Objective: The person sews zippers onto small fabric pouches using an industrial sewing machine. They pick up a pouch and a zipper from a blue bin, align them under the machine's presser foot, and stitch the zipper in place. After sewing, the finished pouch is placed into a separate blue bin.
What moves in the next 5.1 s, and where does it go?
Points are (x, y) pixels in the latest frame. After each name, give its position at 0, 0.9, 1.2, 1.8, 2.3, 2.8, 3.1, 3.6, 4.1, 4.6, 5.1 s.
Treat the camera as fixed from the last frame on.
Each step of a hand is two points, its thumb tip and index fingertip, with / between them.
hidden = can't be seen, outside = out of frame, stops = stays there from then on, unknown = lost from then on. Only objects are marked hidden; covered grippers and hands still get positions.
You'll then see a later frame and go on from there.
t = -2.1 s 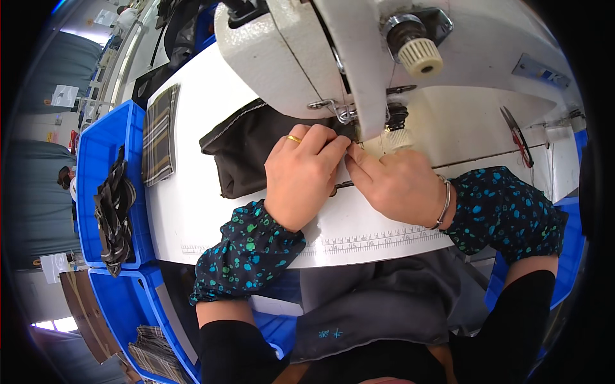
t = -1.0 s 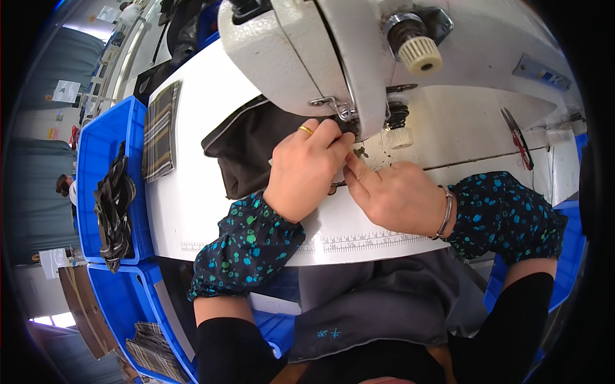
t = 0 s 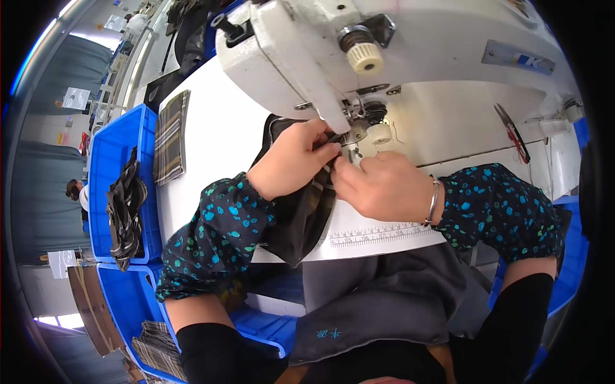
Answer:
dark zippered pouch with pale label: (300, 206) (303, 210) (304, 218) (289, 192) (291, 181) (311, 203) (311, 196) (305, 176) (304, 180) (303, 189) (309, 189)
left hand: (336, 148)/(335, 133) (329, 144)/(333, 134) (333, 151)/(339, 137) (337, 162)/(342, 135) (338, 165)/(343, 154) (347, 154)/(345, 150) (343, 159)/(344, 143) (341, 209)/(353, 179) (349, 243)/(339, 196) (318, 249)/(328, 228) (272, 203)/(244, 182)
right hand: (353, 189)/(351, 179) (351, 209)/(345, 194) (351, 208)/(344, 194) (365, 204)/(359, 191) (369, 202)/(363, 183) (372, 186)/(368, 172) (361, 207)/(359, 188) (370, 240)/(378, 230) (358, 201)/(350, 177) (361, 249)/(361, 247) (363, 264)/(367, 253)

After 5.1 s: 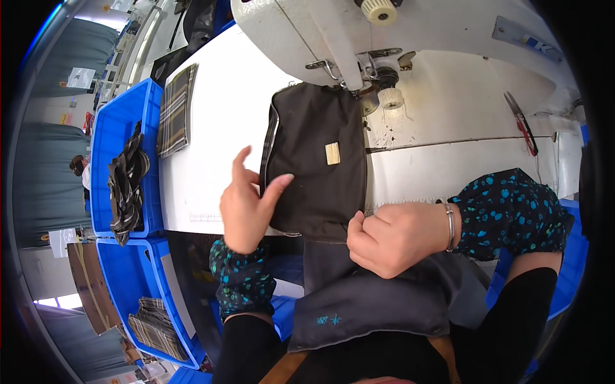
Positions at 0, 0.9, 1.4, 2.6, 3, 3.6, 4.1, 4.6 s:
dark zippered pouch with pale label: (315, 161) (309, 151) (310, 150) (308, 114) (307, 116) (283, 97) (272, 92) (349, 183)
left hand: (277, 175)/(249, 153) (352, 183)/(351, 153) (361, 188)/(362, 152) (337, 169)/(354, 145) (340, 171)/(353, 152) (331, 126)/(345, 109) (321, 117)/(332, 104) (396, 254)/(415, 240)
right hand: (366, 242)/(371, 230) (373, 242)/(371, 220) (370, 243)/(371, 222) (379, 171)/(388, 169) (381, 178)/(388, 176) (376, 145)/(381, 142) (374, 148)/(377, 143) (366, 184)/(362, 153)

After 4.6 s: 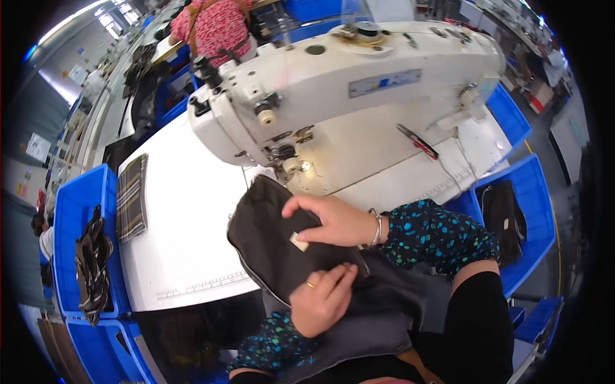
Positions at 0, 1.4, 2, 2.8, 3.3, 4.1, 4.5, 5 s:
dark zippered pouch with pale label: (283, 240) (492, 203) hidden hidden hidden (503, 214) stops
plaid fabric panel: (132, 197) (132, 197) (131, 199) (250, 221) (243, 224) (237, 232) (237, 232) (269, 203)
dark pouch piece with zipper and plaid lining: (94, 261) (94, 261) (94, 261) (89, 272) (50, 312) (272, 338) (264, 285) (232, 237)
left hand: (344, 285)/(353, 267) (214, 240)/(210, 227) (144, 213)/(141, 219) (95, 278)/(83, 275) unknown
right hand: (297, 237)/(287, 214) (495, 178)/(494, 176) (426, 207)/(425, 205) (309, 240)/(299, 216) (304, 236)/(287, 216) (286, 354)/(298, 341) (346, 271)/(349, 259) (293, 239)/(275, 234)

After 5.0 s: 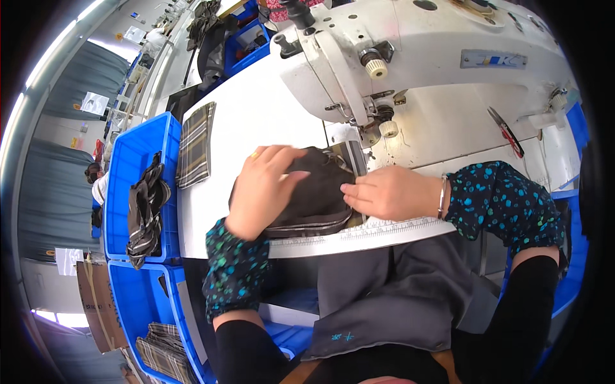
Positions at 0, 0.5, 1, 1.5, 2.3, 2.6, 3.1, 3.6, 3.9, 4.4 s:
plaid fabric panel: (352, 163) (358, 173) (360, 214) (359, 224) (362, 230) (362, 232) (359, 232) (355, 211) (356, 206) (352, 196)
dark pouch piece with zipper and plaid lining: (303, 192) (310, 205) (311, 211) (315, 210) (309, 212) (311, 213) (311, 212) (314, 192) (316, 187) (318, 178)
left hand: (301, 174)/(301, 152) (351, 152)/(339, 155) (346, 168)/(338, 158) (348, 167)/(343, 165) (348, 165)/(341, 157) (351, 160)/(342, 154) (349, 159)/(341, 153) (347, 140)/(345, 131) (352, 133)/(343, 120) (336, 124)/(332, 113)
right hand: (368, 206)/(351, 197) (369, 217)/(357, 208) (375, 208)/(364, 194) (378, 212)/(369, 195) (379, 213)/(376, 195) (380, 211)/(375, 191) (378, 210)/(376, 196) (378, 181)/(374, 168) (380, 177)/(374, 163) (376, 171)/(369, 158)

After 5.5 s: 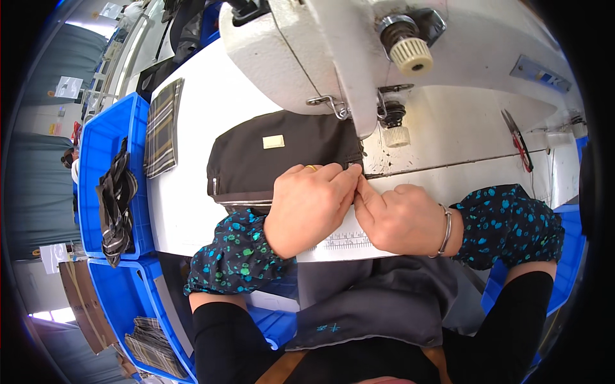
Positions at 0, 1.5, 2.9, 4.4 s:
plaid fabric panel: (250, 210) (246, 182) (288, 218) (339, 216)
dark pouch piece with zipper and plaid lining: (279, 156) (267, 139) (256, 155) (299, 205)
left hand: (349, 185)/(356, 169) (335, 167)/(352, 149) (326, 153)/(337, 137) (323, 147)/(317, 148)
right hand: (376, 213)/(364, 193) (365, 193)/(361, 176) (363, 174)/(353, 162) (369, 171)/(371, 167)

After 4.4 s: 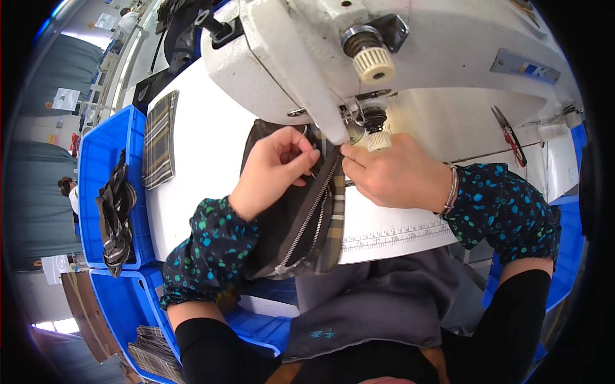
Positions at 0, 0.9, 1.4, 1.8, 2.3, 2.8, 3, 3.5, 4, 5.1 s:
plaid fabric panel: (332, 221) (346, 247) (321, 160) (324, 155) (321, 157) (324, 153) (321, 220) (325, 207) (313, 194) (297, 126)
dark pouch piece with zipper and plaid lining: (293, 211) (296, 204) (295, 199) (296, 196) (287, 181) (285, 178) (281, 170) (290, 178) (273, 147) (259, 126)
left hand: (315, 154)/(309, 155) (320, 205)/(342, 179) (324, 191)/(338, 177) (335, 186)/(349, 171) (330, 194)/(347, 178) (328, 193)/(351, 174) (328, 172)/(348, 155) (323, 173)/(317, 152) (258, 124)/(244, 125) (336, 180)/(347, 177)
right hand: (360, 175)/(363, 171) (356, 220)/(362, 215) (361, 220)/(365, 211) (363, 217)/(364, 199) (371, 228)/(365, 208) (368, 224)/(362, 201) (363, 205)/(360, 184) (346, 185)/(351, 172) (351, 189)/(358, 183) (361, 188)/(375, 184)

